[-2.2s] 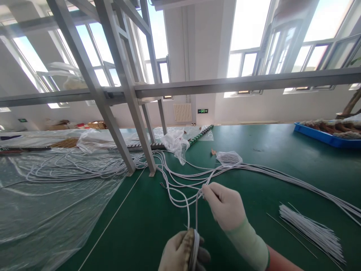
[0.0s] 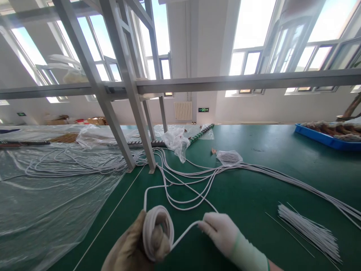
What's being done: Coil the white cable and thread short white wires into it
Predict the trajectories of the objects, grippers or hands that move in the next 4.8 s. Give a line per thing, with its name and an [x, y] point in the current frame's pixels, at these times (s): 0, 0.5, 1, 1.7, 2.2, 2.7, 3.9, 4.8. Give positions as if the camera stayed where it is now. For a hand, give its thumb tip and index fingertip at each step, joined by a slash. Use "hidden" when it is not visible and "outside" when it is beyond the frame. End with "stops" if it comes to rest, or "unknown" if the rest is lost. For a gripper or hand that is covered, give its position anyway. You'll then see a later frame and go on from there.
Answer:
white cable: [159, 233] [178, 223] [184, 236] [175, 221] [182, 232] [167, 219] [173, 220] [204, 247]
right hand: [197, 224]/[201, 233] [185, 254]/[187, 262] [188, 208]/[197, 208] [184, 242]/[190, 251] [183, 201]/[191, 207] [199, 199]/[202, 202] [186, 246]/[187, 255] [213, 229]/[201, 219]

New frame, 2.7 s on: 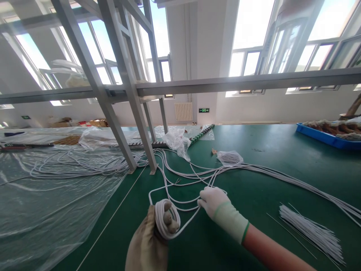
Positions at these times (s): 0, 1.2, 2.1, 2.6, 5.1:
white cable: [167, 219] [173, 220] [203, 247] [209, 243] [218, 243]
right hand: [199, 199]/[202, 202] [186, 246]/[187, 255] [212, 229]/[200, 219] [207, 241]/[210, 215] [290, 242]/[287, 236]

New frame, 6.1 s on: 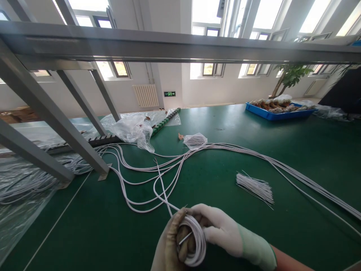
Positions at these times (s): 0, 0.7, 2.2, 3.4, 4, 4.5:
short white wire: [187, 237] hidden [197, 214] [197, 220] [198, 225] [198, 217]
right hand: [198, 233]/[185, 219] [197, 221]/[184, 205] [199, 206]/[195, 205] [203, 195]/[204, 210] [200, 223]/[207, 230] [198, 219]/[205, 228]

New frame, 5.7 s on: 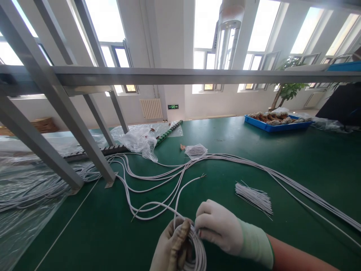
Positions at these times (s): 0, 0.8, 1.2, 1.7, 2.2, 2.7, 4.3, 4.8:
white cable: [192, 247] [188, 242] [192, 230] [194, 220] [191, 238] [188, 234] hidden hidden
left hand: [187, 219]/[188, 223] [183, 216]/[180, 220] unknown
right hand: [198, 236]/[196, 235] [196, 236]/[188, 218] unknown

